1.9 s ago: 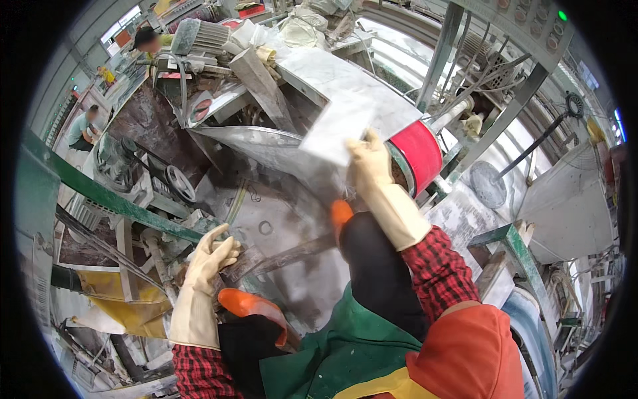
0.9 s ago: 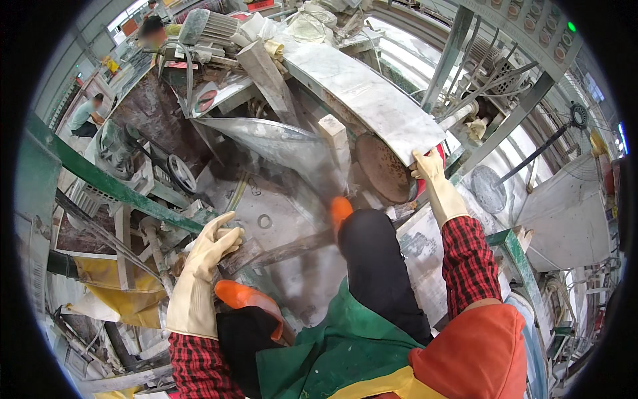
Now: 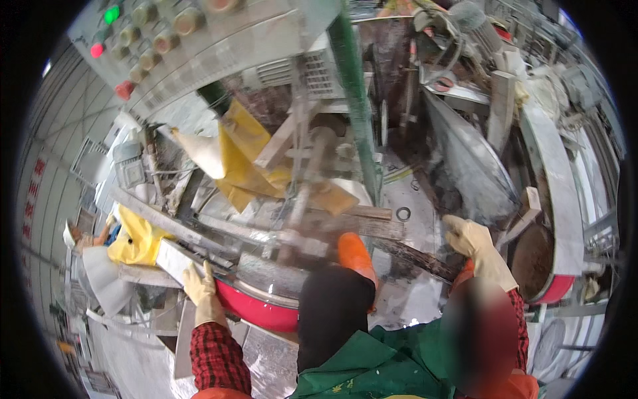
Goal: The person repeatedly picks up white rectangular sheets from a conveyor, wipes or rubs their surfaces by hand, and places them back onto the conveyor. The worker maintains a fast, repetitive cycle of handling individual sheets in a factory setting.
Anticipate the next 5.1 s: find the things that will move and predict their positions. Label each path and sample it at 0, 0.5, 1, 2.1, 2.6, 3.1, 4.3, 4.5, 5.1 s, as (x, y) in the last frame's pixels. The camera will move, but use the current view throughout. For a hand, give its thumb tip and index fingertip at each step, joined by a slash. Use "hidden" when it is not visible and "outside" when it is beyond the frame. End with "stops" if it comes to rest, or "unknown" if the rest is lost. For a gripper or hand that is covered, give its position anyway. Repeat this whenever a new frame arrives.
white rectangular marble tile: (177, 263) (185, 264) (187, 263) (189, 264) (186, 265) (191, 268) (450, 211) (451, 214) (454, 202)
left hand: (205, 267)/(189, 264) (216, 266)/(201, 265) (220, 261)/(202, 259) (223, 263)/(206, 262) (223, 267)/(196, 265) (191, 267)/(180, 255) (448, 199)/(445, 211) (452, 201)/(448, 210) (448, 196)/(447, 196)
right hand: (449, 236)/(448, 219) (442, 242)/(438, 225) (465, 255)/(462, 238) (466, 256)/(463, 239) (460, 249)/(457, 233) (453, 245)/(448, 226) (483, 185)/(477, 182) (486, 186)/(480, 181) (466, 218)/(455, 197)

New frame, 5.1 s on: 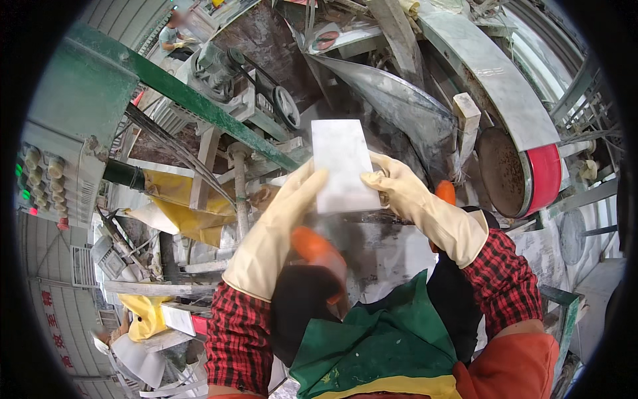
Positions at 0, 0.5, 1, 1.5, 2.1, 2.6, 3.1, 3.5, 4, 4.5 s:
white rectangular marble tile: (344, 166) (331, 189) (390, 147) (387, 144) (378, 149) (476, 113) (540, 158) stops
white rectangular marble tile: (178, 319) (178, 319) (178, 319) (178, 319) (178, 319) (174, 321) (177, 316) (180, 320) (182, 314) (178, 305)
left hand: (327, 166)/(336, 162) (296, 150)/(311, 149) (200, 215)/(206, 213) (191, 200)/(198, 196) (183, 209)/(188, 209) (194, 305)/(180, 303) (206, 301)/(193, 303) (207, 306)/(196, 308) (199, 301)/(188, 311) unknown
right hand: (363, 176)/(352, 156) (361, 191)/(344, 172) (416, 157)/(410, 154) (412, 152)/(407, 148) (403, 156)/(398, 153) (486, 128)/(489, 114) (541, 165)/(547, 158) (535, 155)/(538, 157) (439, 112)/(438, 97) (386, 184)/(379, 165)

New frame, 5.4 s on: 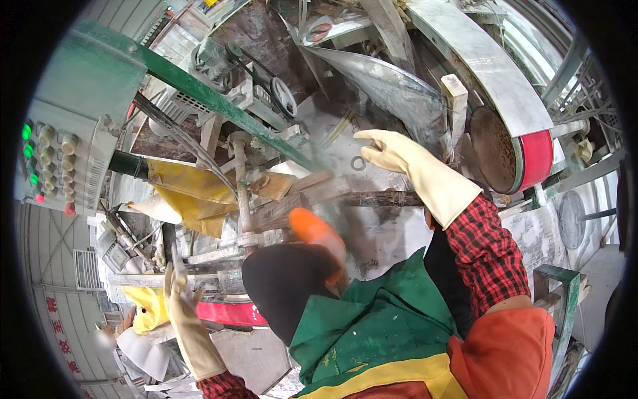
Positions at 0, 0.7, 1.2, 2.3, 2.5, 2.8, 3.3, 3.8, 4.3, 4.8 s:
white rectangular marble tile: (171, 254) (325, 139) (331, 157) (326, 175) (326, 173) (375, 108) (545, 141) (542, 138) (539, 133) (545, 134)
left hand: (182, 279)/(171, 266) (324, 143)/(307, 128) (331, 150)/(345, 157) (295, 136)/(301, 134) (287, 136)/(298, 132) (347, 169)/(344, 151) (317, 162)/(311, 143) (323, 163)/(318, 143) (321, 166)/(317, 145) (329, 165)/(324, 143)
right hand: (364, 155)/(356, 140) (347, 137)/(348, 114) (364, 109)/(364, 101) (356, 178)/(342, 170) (354, 176)/(336, 161) (393, 118)/(388, 98) (544, 146)/(555, 137) (540, 142)/(551, 135) (534, 137)/(545, 131) (542, 138)/(550, 133)

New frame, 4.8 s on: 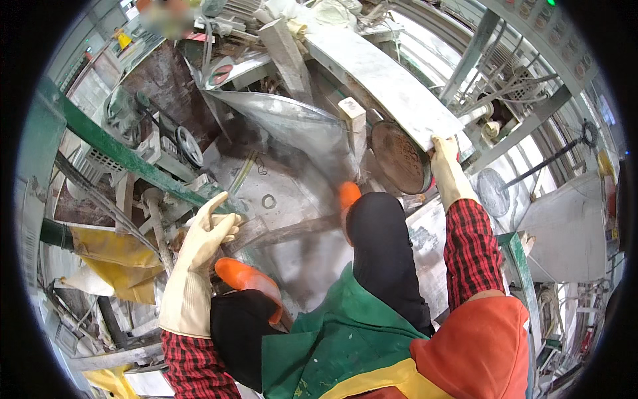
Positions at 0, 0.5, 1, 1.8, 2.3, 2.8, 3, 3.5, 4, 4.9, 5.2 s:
white rectangular marble tile: (148, 383) (148, 383) (148, 383) (134, 391) outside outside outside outside outside outside outside
left hand: (232, 217)/(223, 197) (220, 224)/(214, 203) (142, 253)/(140, 241) (160, 364)/(148, 368) (165, 364)/(153, 371) (168, 365)/(156, 371) (168, 365)/(156, 371) (171, 364)/(158, 371) (173, 364)/(160, 370) (176, 363)/(165, 367) (178, 361)/(166, 375)
right hand: (432, 134)/(439, 127) (421, 136)/(422, 135) (353, 118)/(356, 108) (287, 210)/(277, 196) (301, 207)/(286, 197) (297, 212)/(284, 202) (297, 212)/(283, 201) (296, 214)/(282, 204) (293, 216)/(278, 206) (288, 220)/(274, 210) (288, 223)/(274, 212)

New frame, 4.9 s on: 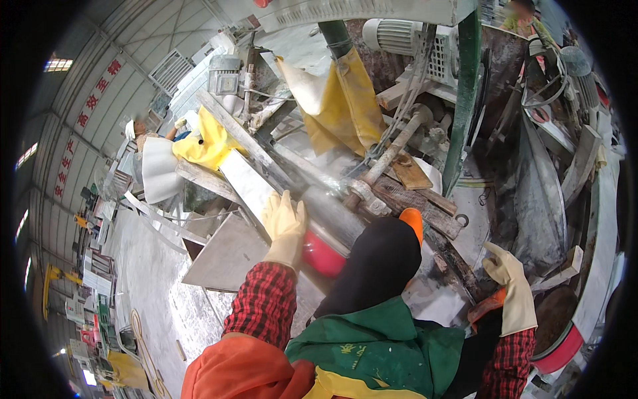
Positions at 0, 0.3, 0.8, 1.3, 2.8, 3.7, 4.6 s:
white rectangular marble tile: (264, 204) (265, 202) (269, 193) (523, 201) (525, 217) (550, 225) (578, 326)
left hand: (301, 203)/(288, 193) (303, 204)/(276, 194) (282, 199)/(261, 182) (479, 218)/(496, 176) (511, 202)/(508, 207) (509, 227)/(504, 224) (481, 233)/(488, 219)
right hand: (487, 261)/(488, 244) (485, 263)/(486, 245) (486, 264)/(489, 245) (496, 214)/(490, 200) (512, 231)/(507, 212) (545, 237)/(546, 221) (573, 325)/(578, 328)

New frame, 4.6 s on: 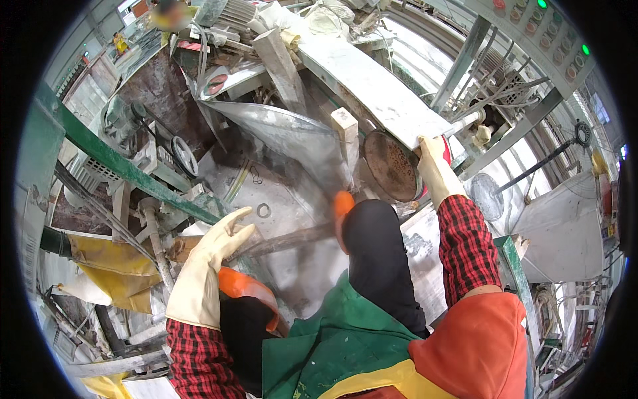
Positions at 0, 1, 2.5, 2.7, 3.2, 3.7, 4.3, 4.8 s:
white rectangular marble tile: (154, 389) (154, 389) (184, 211) (240, 187) (237, 206) (227, 213) (226, 212) (238, 221)
left hand: (253, 230)/(249, 211) (139, 304)/(125, 299) (199, 239)/(176, 207) (263, 218)/(240, 177) (220, 199)/(232, 201) (207, 205)/(217, 206) (206, 202)/(217, 200) (220, 208)/(233, 207)
right hand: (419, 134)/(426, 128) (265, 193)/(259, 179) (236, 209)/(229, 204) (243, 194)/(239, 179) (248, 189)/(246, 184) (243, 202)/(244, 198) (240, 206)/(254, 159) (258, 156)/(254, 160)

